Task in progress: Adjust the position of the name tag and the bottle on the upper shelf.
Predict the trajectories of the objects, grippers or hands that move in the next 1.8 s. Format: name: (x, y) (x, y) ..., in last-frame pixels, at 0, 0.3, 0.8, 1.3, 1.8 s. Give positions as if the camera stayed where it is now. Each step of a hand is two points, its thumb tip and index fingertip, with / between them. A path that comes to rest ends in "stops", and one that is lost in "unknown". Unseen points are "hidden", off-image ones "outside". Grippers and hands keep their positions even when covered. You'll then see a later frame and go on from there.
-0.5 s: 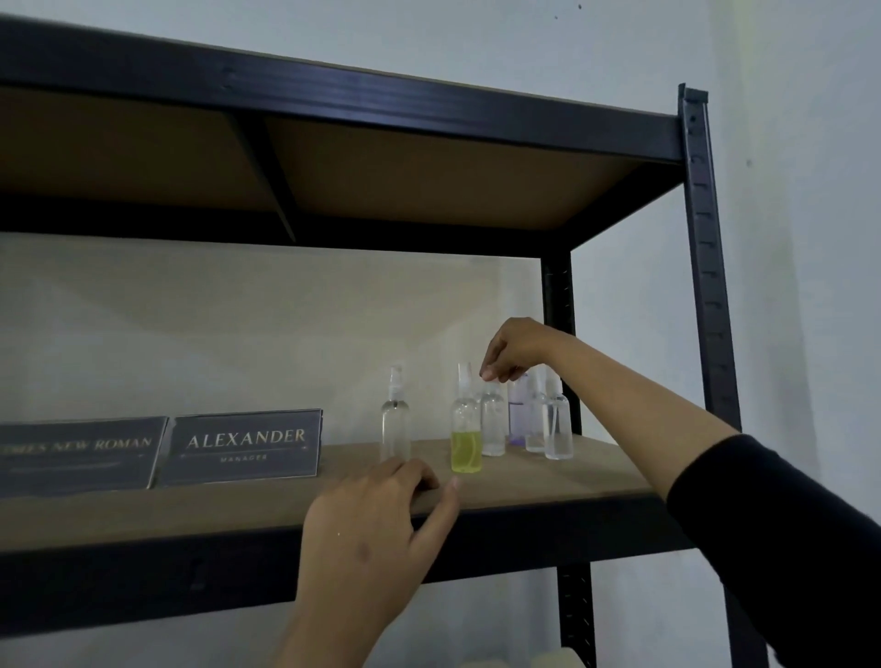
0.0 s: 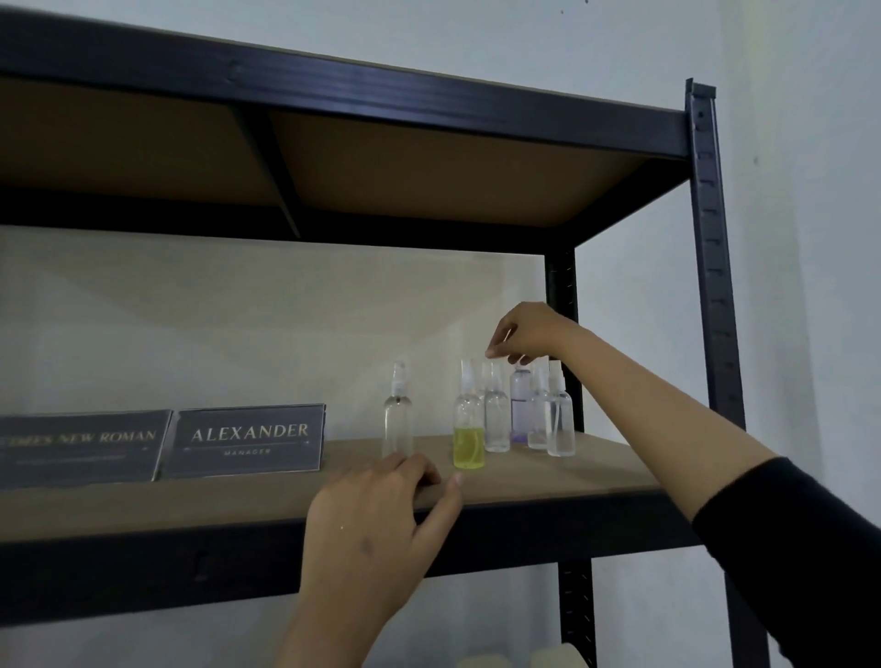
spray bottle with yellow liquid: (469, 424) (469, 424) (509, 420) (505, 421) (501, 416)
left hand: (466, 474)/(439, 495) (466, 475)/(439, 490) (461, 470)/(438, 495) (456, 474)/(431, 502) (426, 491)/(400, 511)
right hand: (487, 355)/(496, 351) (471, 400)/(495, 426) (497, 449)/(524, 453) (486, 433)/(524, 432) (381, 453)/(413, 442)

